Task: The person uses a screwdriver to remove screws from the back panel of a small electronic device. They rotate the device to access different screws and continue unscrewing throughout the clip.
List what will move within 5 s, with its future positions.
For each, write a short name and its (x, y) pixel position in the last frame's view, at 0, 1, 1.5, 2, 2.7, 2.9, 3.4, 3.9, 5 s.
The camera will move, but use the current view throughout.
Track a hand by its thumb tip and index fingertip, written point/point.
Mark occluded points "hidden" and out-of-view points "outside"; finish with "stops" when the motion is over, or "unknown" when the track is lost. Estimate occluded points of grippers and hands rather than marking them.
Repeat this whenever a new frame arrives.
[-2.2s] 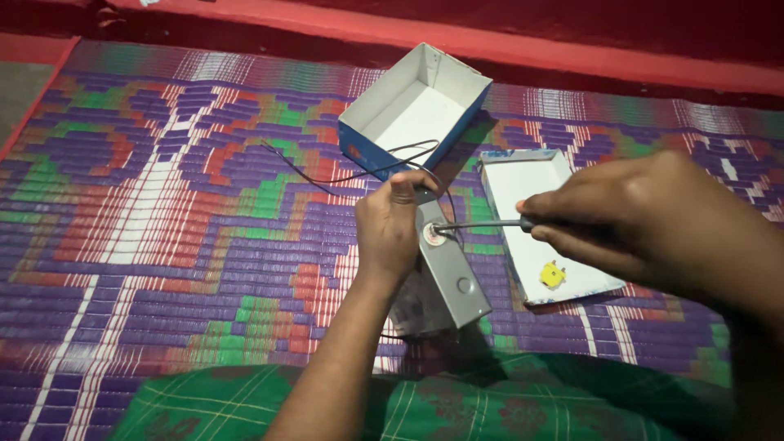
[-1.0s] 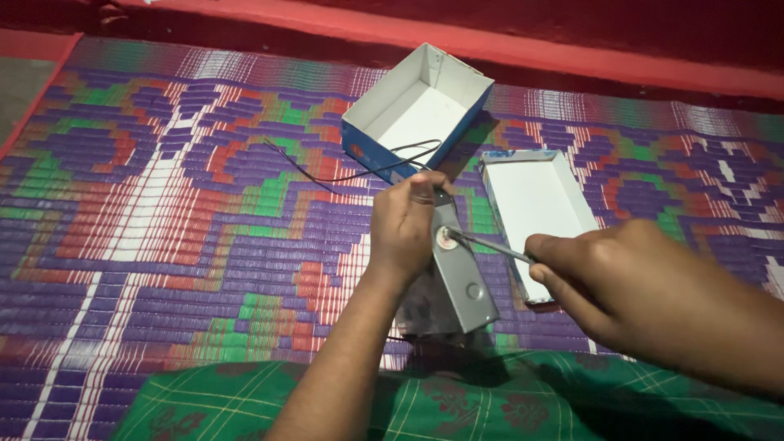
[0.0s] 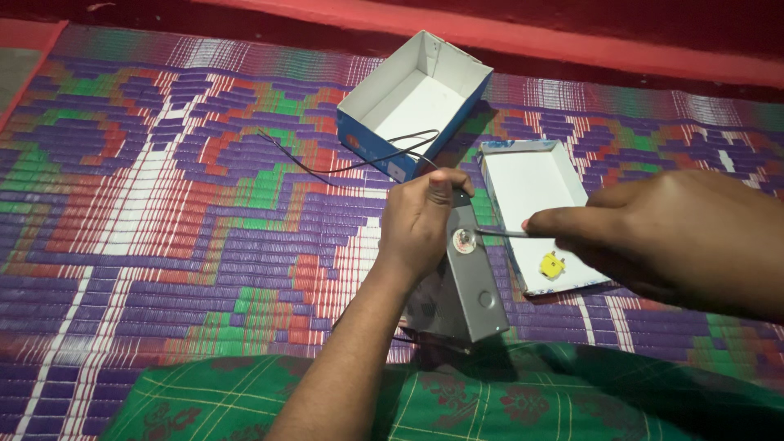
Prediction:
small grey metal electronic device with black cord: (456, 281) (455, 281) (462, 286) (465, 290) (423, 242) (405, 238) (414, 262) stops
screwdriver with dark grey handle: (549, 234) (515, 226) (523, 236) (535, 244) (538, 235) (525, 256) (490, 265) (476, 260) (471, 259)
left hand: (443, 168)/(469, 192) (448, 165)/(476, 196) (472, 175)/(489, 197) (472, 180)/(487, 194) (349, 144)/(384, 167) (306, 144)/(355, 168) (288, 210)/(332, 204) (319, 223)/(348, 219) (368, 262)/(347, 259)
right hand: (579, 260)/(536, 228) (593, 216)/(546, 206) (586, 229)/(550, 226) (542, 254)/(531, 248) (523, 241)/(504, 242) (491, 272)/(486, 252) (459, 315)/(468, 251) (465, 294)/(473, 244) (463, 291)/(465, 248)

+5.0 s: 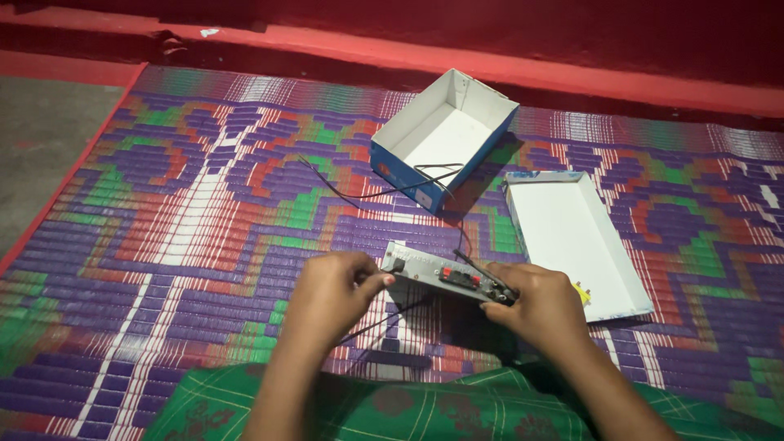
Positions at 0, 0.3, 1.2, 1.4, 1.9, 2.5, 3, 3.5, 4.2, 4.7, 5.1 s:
small grey metal electronic device with black cord: (443, 282) (444, 281) (465, 282) (464, 279) (465, 280) (463, 278) (466, 276) (465, 264) (469, 272) stops
screwdriver with dark grey handle: (495, 281) (498, 280) (569, 245) (574, 256) (578, 277) (577, 277) (578, 262) (562, 256) (622, 282) (621, 258) (609, 261)
left hand: (393, 279)/(374, 275) (372, 261)/(351, 262) (404, 286)/(404, 244) (405, 284)/(404, 243) (407, 284)/(403, 240) (405, 288)/(399, 244) (408, 297)/(398, 252) (446, 292)/(447, 237) (450, 297)/(438, 265) (446, 298)/(436, 264) (455, 304)/(435, 267)
right hand: (486, 312)/(489, 269) (486, 313)/(486, 266) (539, 251)/(539, 244) (551, 269)/(547, 259) (556, 274)/(547, 278) (556, 278)/(548, 280) (554, 265)/(550, 266) (543, 254)/(538, 244) (626, 297)/(645, 273) (645, 249)/(666, 233) (592, 260)/(651, 225)

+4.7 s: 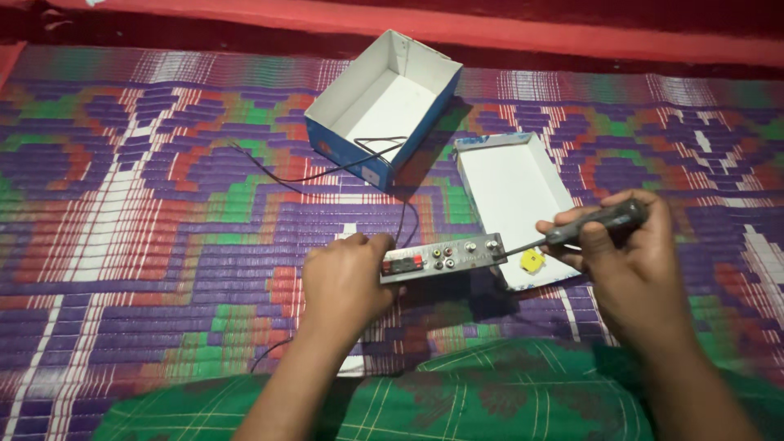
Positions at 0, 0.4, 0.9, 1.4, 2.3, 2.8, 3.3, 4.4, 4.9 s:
screwdriver with dark grey handle: (567, 232) (556, 236) (545, 242) (537, 247) (539, 248) (529, 250) (548, 247) (526, 249) (515, 262)
right hand: (590, 221)/(608, 202) (540, 237)/(595, 197) (527, 235)/(583, 204) (509, 248)/(569, 218) (512, 242)/(573, 218) (504, 246)/(558, 232) (523, 242)/(587, 218) (503, 243)/(556, 229) (494, 267)/(540, 260)

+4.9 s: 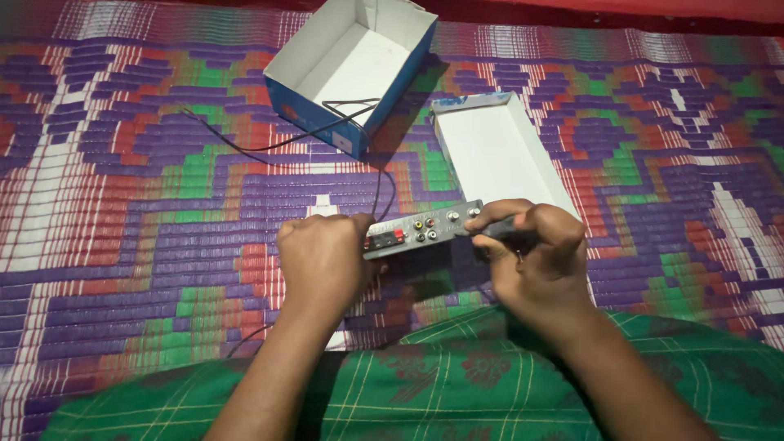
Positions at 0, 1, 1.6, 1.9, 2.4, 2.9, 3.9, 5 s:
screwdriver with dark grey handle: (501, 228) (512, 217) (511, 228) (511, 227) (511, 226) (515, 224) (519, 217) (530, 203)
right hand: (479, 233)/(528, 224) (528, 206)/(527, 191) (553, 231)/(524, 199) (544, 227)/(524, 194) (545, 223)/(525, 198) (528, 229)/(536, 199) (574, 218)/(551, 189) (555, 190)/(596, 180)

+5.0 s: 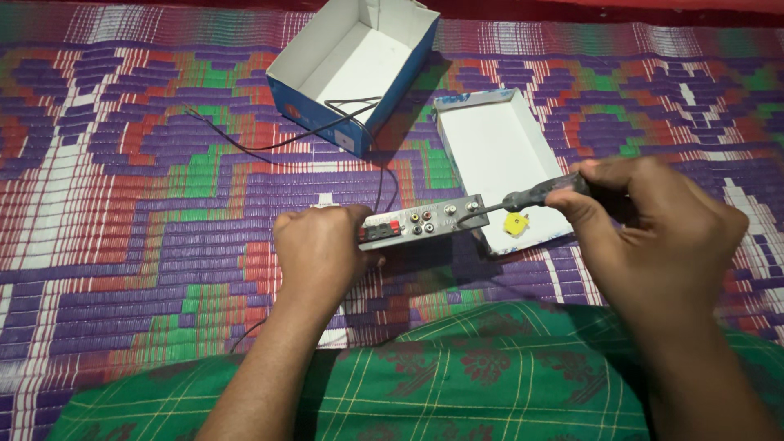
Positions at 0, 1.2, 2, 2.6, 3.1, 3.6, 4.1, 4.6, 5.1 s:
screwdriver with dark grey handle: (527, 198) (515, 202) (521, 198) (524, 197) (518, 198) (526, 201) (512, 208) (506, 212) (499, 213)
right hand: (552, 185)/(594, 175) (554, 194)/(558, 184) (550, 183)/(581, 162) (553, 180)/(586, 164) (557, 183)/(577, 157) (551, 185)/(583, 159) (530, 208)/(558, 179) (520, 220)/(545, 196) (516, 224)/(529, 201)

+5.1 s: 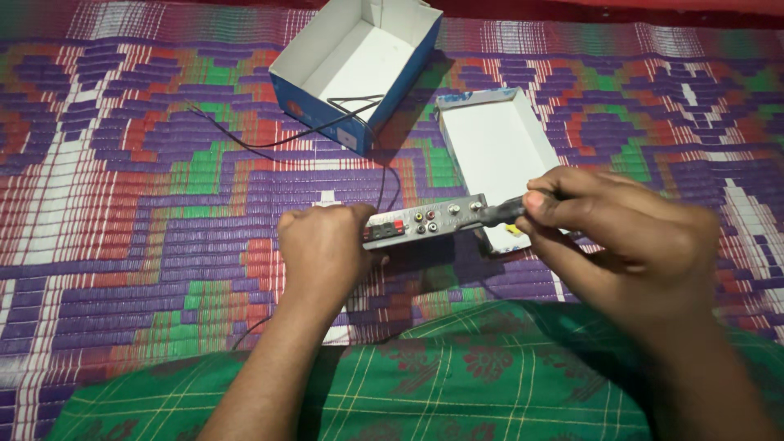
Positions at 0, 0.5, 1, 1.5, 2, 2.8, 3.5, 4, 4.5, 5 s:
screwdriver with dark grey handle: (503, 213) (508, 217) (513, 222) (510, 219) (537, 209) (544, 203) (540, 197) (540, 197) (522, 205) (522, 202)
left hand: (381, 260)/(364, 230) (382, 260)/(364, 229) (379, 260)/(367, 228) (381, 261)/(365, 230) (384, 262)/(367, 227) (384, 257)/(397, 203) (386, 255)/(388, 224) stops
right hand: (520, 224)/(534, 201) (521, 229)/(533, 214) (534, 234)/(545, 244) (516, 231)/(528, 195) (545, 199)/(586, 161) (557, 188)/(597, 155) (560, 181)/(605, 151) (557, 177)/(602, 155) (530, 198)/(573, 173) (531, 195)/(573, 170)

